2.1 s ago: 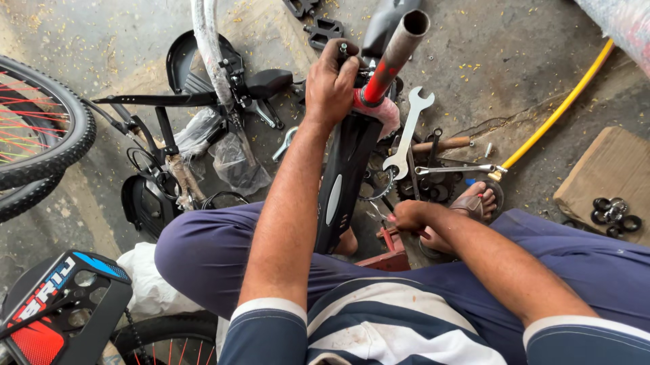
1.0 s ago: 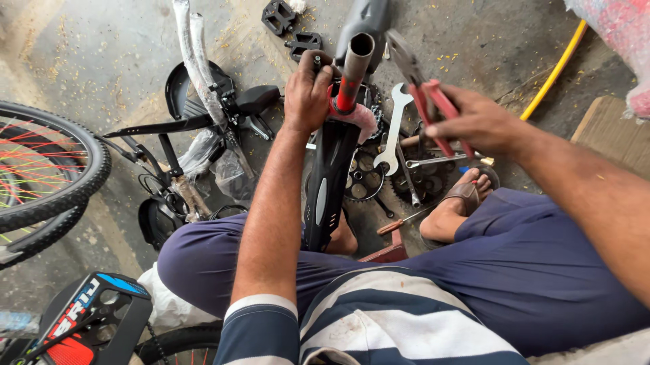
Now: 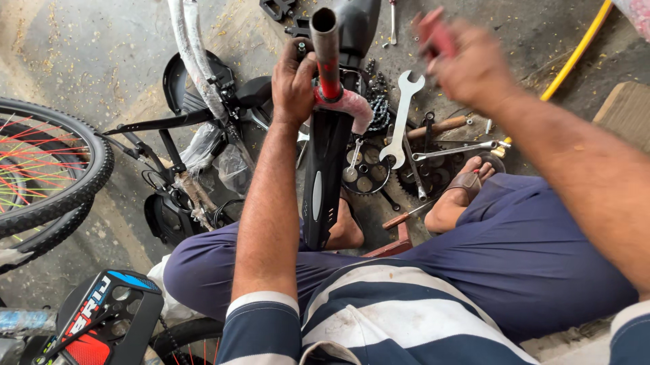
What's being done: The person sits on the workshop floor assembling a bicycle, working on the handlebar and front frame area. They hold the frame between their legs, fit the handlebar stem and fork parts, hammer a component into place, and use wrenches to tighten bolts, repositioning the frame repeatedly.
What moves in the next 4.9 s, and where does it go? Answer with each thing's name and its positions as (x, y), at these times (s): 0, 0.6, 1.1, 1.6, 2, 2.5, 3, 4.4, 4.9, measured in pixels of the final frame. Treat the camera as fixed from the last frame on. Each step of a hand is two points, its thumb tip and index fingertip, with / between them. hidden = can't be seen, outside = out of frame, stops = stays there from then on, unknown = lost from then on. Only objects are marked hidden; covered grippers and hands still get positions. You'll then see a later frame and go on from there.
red bicycle fork with black mudguard: (330, 99) (330, 105) (336, 98) (370, 67) (388, 43) (375, 37) (370, 38) (374, 35) (407, 26)
red-handled pliers: (434, 33) (429, 35) (415, 57) (427, 50) (418, 35) (406, 29) (400, 30) (423, 21) outside
left hand: (312, 54)/(314, 47) (311, 58)/(313, 48) (317, 53)/(317, 45) (339, 17)/(334, 15) outside/(349, 5) (349, 5)/(348, 10) (337, 0)/outside (366, 100)/(341, 40) (382, 76)/(376, 32)
right hand: (430, 68)/(421, 52) (433, 69)/(425, 50) (431, 87)/(426, 70) (410, 92)/(422, 67) (400, 59)/(408, 48) (390, 53)/(395, 44) (385, 54)/(391, 44) (404, 48)/(416, 27) (414, 56)/outside

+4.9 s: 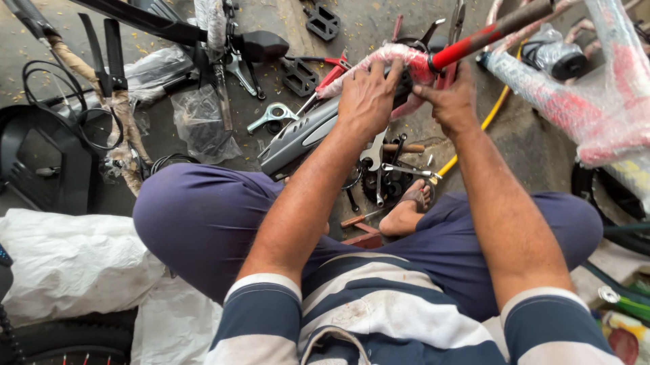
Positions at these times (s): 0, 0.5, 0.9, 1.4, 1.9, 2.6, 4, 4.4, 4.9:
red bicycle fork with black mudguard: (418, 64) (431, 60) (398, 74) (330, 69) (308, 77) (315, 92) (334, 90) stops
red-handled pliers: (454, 46) (461, 53) (429, 66) (381, 73) (360, 107) (352, 124) (419, 125) (443, 112) (418, 123)
left hand: (384, 94)/(396, 56) (422, 91)/(399, 63) (391, 106)/(387, 39) (343, 94)/(329, 36) (327, 98)/(340, 13) (336, 120)/(352, 61) (342, 117)/(355, 63) (341, 119)/(356, 65) (338, 120)/(353, 65)
right hand: (413, 89)/(439, 54) (425, 80)/(444, 49) (391, 94)/(415, 69) (361, 103)/(375, 73) (352, 96)/(357, 94) (349, 105)/(355, 97) (396, 144)/(415, 100) (427, 126)/(452, 100) (395, 145)/(406, 107)

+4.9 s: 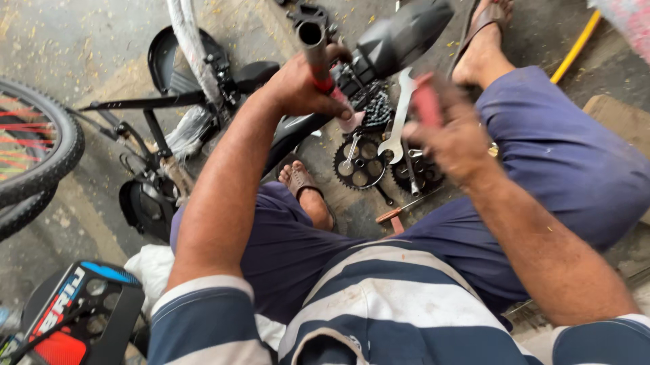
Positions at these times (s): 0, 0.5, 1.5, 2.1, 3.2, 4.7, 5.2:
red bicycle fork with black mudguard: (330, 89) (330, 89) (331, 87) (324, 90) (365, 65) (379, 75) (375, 72)
red-handled pliers: (427, 99) (388, 122) (407, 121) (379, 130) (384, 183) hidden hidden
left hand: (344, 118)/(346, 53) (345, 119)/(347, 58) (344, 118)/(342, 60) (341, 121)/(339, 60) (374, 90)/(372, 29) (379, 95)/(345, 55) (394, 80)/(353, 54)
right hand: (401, 135)/(411, 83) (384, 164)/(385, 111) (390, 147)/(403, 119) (374, 173)/(377, 112) (374, 168)/(383, 142) (416, 57)/(400, 48) (398, 36)/(388, 44)

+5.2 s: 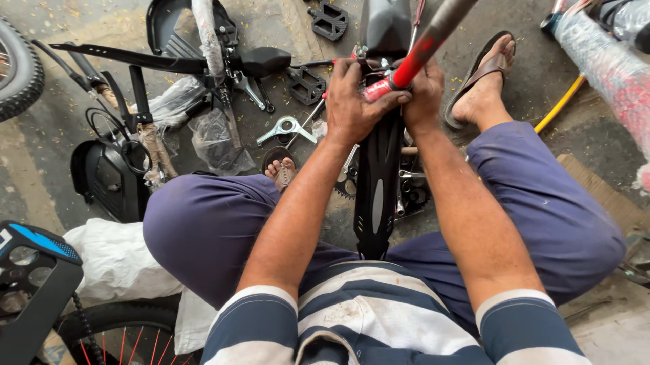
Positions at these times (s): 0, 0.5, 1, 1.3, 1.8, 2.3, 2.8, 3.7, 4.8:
red bicycle fork with black mudguard: (388, 88) (349, 78) (272, 66) (264, 70) (251, 65) (250, 68) (287, 67) (369, 108) (384, 98)
left hand: (408, 100)/(373, 66) (365, 84)/(330, 68) (281, 76)/(256, 45) (273, 86)/(251, 43) (262, 87)/(237, 36) (262, 86)/(235, 40) (298, 81)/(275, 43) (380, 124)/(367, 67) (388, 116)/(374, 58)

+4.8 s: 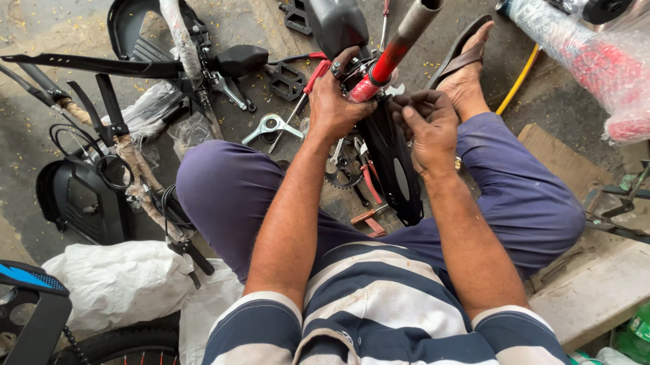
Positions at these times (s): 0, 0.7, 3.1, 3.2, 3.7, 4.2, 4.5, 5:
red bicycle fork with black mudguard: (368, 88) (360, 70) (359, 88) (353, 83) (307, 84) (290, 82) (267, 83) (279, 80)
small silver spanner: (334, 157) (334, 157) (334, 157) (334, 157) (338, 166) (338, 177) (330, 143) (337, 161)
left hand: (373, 105)/(354, 49) (373, 88)/(336, 38) (371, 93)/(346, 70) (365, 91)/(339, 69) (321, 106)/(275, 64) (313, 101)/(257, 70) (290, 87)/(237, 72) (302, 91)/(243, 81)
right hand: (406, 108)/(413, 98) (387, 85)/(393, 75) unknown

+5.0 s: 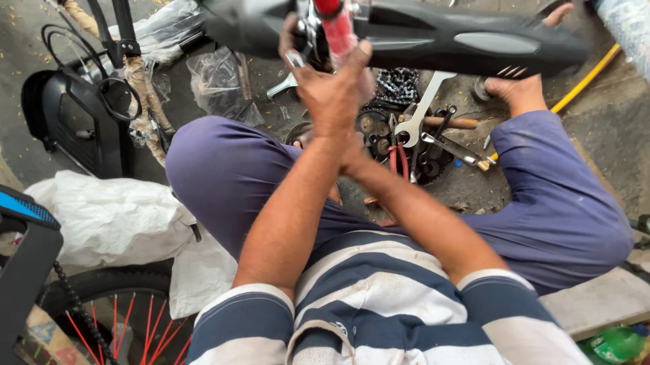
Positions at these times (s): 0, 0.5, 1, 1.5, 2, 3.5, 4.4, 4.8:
red bicycle fork with black mudguard: (337, 25) (340, 22) (365, 38) (365, 49) (404, 70) (409, 72) (414, 78) (428, 73)
small silver spanner: (364, 131) (367, 152) (371, 173) (431, 179) (504, 62) (486, 78) (519, 77) hidden
left hand: (362, 45)/(293, 16) (364, 41)/(303, 3) (379, 53)/(328, 11) (379, 77)/(336, 16) (407, 98)/(381, 22) (411, 104)/(387, 30) (422, 110)/(396, 27) (427, 117)/(408, 25)
right hand: (319, 139)/(325, 133) (349, 185)/(340, 135) (378, 180)/(373, 160) (416, 170)/(409, 149) (480, 59)/(483, 50) (483, 85)/(479, 62) (490, 73)/(497, 73) (437, 139)/(468, 69)

